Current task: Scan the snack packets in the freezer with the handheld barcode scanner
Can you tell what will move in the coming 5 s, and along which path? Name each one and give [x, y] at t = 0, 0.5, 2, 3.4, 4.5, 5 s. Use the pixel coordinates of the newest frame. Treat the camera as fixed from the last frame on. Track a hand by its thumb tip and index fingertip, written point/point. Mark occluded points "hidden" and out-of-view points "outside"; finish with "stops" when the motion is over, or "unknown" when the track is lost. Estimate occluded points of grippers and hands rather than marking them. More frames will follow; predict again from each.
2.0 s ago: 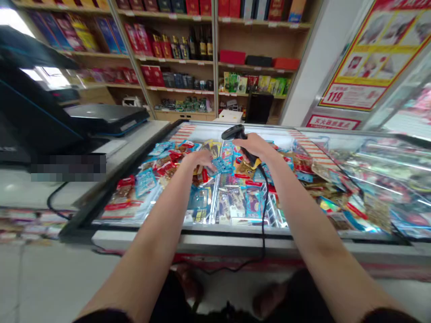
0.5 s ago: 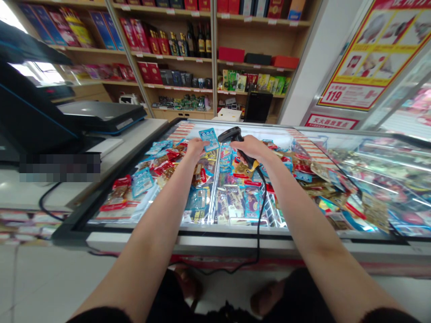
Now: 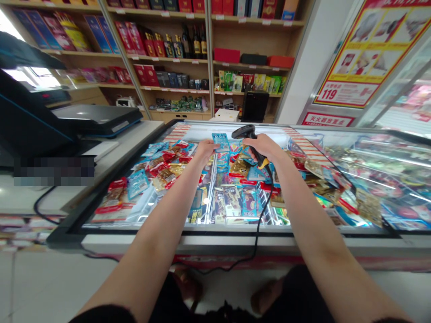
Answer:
black handheld barcode scanner: [251, 140] [281, 135] [246, 148] [243, 151] [241, 136] [242, 136]
pile of mixed snack packets: [156, 168] [156, 168] [164, 162] [173, 152] [169, 154] [169, 154]
right hand: [242, 144]/[248, 147] [271, 135]/[276, 138] [239, 150]/[245, 154] [235, 154]/[242, 157] [229, 138]/[239, 142] [234, 141]/[242, 147]

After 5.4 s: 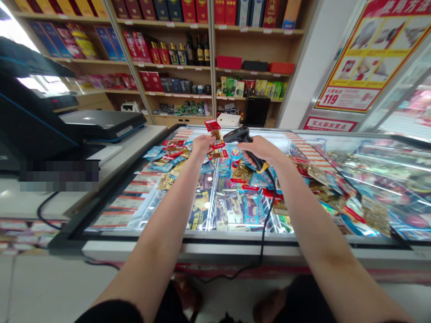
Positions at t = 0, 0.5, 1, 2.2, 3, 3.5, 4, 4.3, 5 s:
black handheld barcode scanner: [244, 143] [245, 143] [245, 143] [282, 137] [235, 149] stops
red snack packet: [216, 134] [217, 135] [215, 136] [261, 149] hidden hidden hidden hidden hidden
blue snack packet: hidden hidden hidden [202, 157] [199, 156] [203, 157] [203, 147] stops
right hand: [236, 148]/[245, 154] [238, 149]/[246, 155] [238, 149]/[246, 156] [271, 138]/[276, 142] [223, 152]/[235, 156] [224, 154]/[233, 160] stops

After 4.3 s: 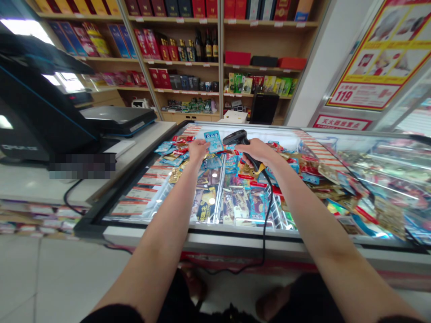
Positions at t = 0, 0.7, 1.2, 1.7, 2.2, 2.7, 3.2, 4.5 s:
black handheld barcode scanner: [242, 145] [243, 146] [245, 146] [283, 140] [300, 138] [275, 142] [250, 143] [247, 143]
blue snack packet: [213, 141] [213, 140] [217, 141] [252, 139] [277, 148] hidden hidden hidden
left hand: [211, 144]/[207, 143] [210, 143]/[207, 143] [214, 143]/[210, 143] [246, 141]/[241, 141] [261, 148]/[261, 147] [225, 148]/[224, 147] [223, 147]/[217, 152] [221, 149]/[218, 148]
right hand: [233, 149]/[244, 156] [236, 149]/[243, 156] [237, 150]/[246, 156] [274, 140]/[278, 145] [290, 137]/[294, 141] [266, 142]/[272, 147] [239, 145]/[248, 149] [236, 146]/[246, 150]

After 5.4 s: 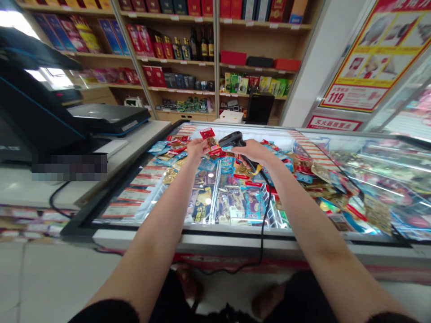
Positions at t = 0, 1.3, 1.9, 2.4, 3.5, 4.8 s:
black handheld barcode scanner: [239, 146] [243, 146] [283, 133] [285, 131] [243, 141] [258, 138]
red snack packet: [211, 143] [213, 142] [251, 143] [262, 147] hidden hidden
red snack packet: hidden hidden hidden hidden [212, 144] [231, 143]
left hand: [210, 138]/[204, 141] [210, 141]/[206, 142] [249, 139]/[241, 141] [235, 151]/[235, 148] [210, 147]/[207, 145] [229, 147]/[225, 144]
right hand: [232, 152]/[240, 158] [236, 152]/[244, 159] [271, 135]/[279, 139] [270, 134]/[279, 138] [234, 136]/[238, 143] [248, 137]/[255, 142]

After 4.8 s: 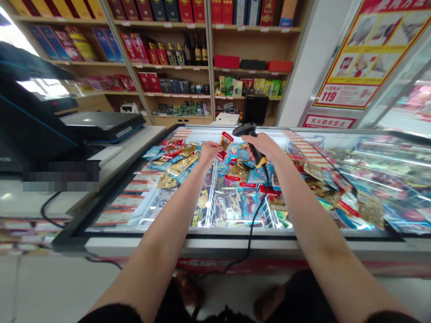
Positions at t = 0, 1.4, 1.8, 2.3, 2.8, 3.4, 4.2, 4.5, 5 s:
black handheld barcode scanner: [250, 139] [236, 142] [231, 147] [230, 148] [231, 147] [234, 146] [239, 143] [245, 138] [242, 140]
blue snack packet: hidden [211, 156] [206, 150] [206, 149] [205, 149] [207, 151] [219, 149] [231, 150] hidden
left hand: [223, 149]/[219, 147] [214, 163]/[207, 159] [207, 155]/[204, 154] [207, 154]/[205, 152] [206, 153]/[204, 151] [206, 154]/[204, 151] [219, 152]/[214, 152] [227, 145]/[227, 151] [209, 152]/[206, 149]
right hand: [240, 139]/[246, 143] [225, 142]/[233, 147] [222, 149]/[230, 155] [222, 152]/[230, 159] [224, 153]/[232, 158] [228, 152]/[237, 157] [230, 149]/[239, 153] [235, 142]/[244, 147] [234, 145]/[242, 150]

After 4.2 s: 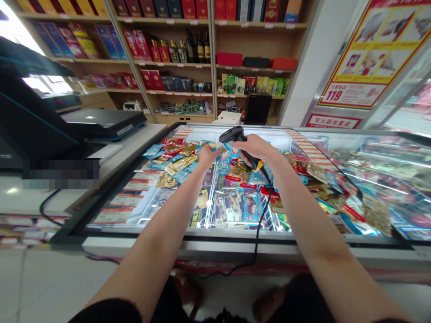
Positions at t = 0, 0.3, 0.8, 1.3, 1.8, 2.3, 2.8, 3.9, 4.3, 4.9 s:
black handheld barcode scanner: [240, 143] [246, 138] [244, 139] [235, 147] [234, 146] [234, 146] [245, 144] [241, 145] [232, 150] [232, 150]
blue snack packet: [220, 148] [232, 150] hidden hidden hidden hidden hidden hidden hidden hidden
gold snack packet: hidden hidden hidden hidden hidden hidden [179, 165] [179, 165] [187, 152] [202, 152]
left hand: [219, 151]/[215, 151] [228, 145]/[228, 150] [210, 151]/[207, 148] [204, 155]/[204, 147] [204, 154]/[205, 148] [203, 154]/[204, 148] [214, 153]/[212, 151] [208, 156]/[210, 153] [190, 154]/[188, 153] [195, 155]/[195, 151]
right hand: [230, 149]/[240, 153] [236, 141]/[245, 147] [235, 145]/[243, 150] [228, 152]/[237, 159] [228, 152]/[237, 159] [228, 152]/[237, 160] [237, 149]/[245, 153] [231, 151]/[241, 154] [225, 154]/[233, 161] [225, 154]/[233, 160]

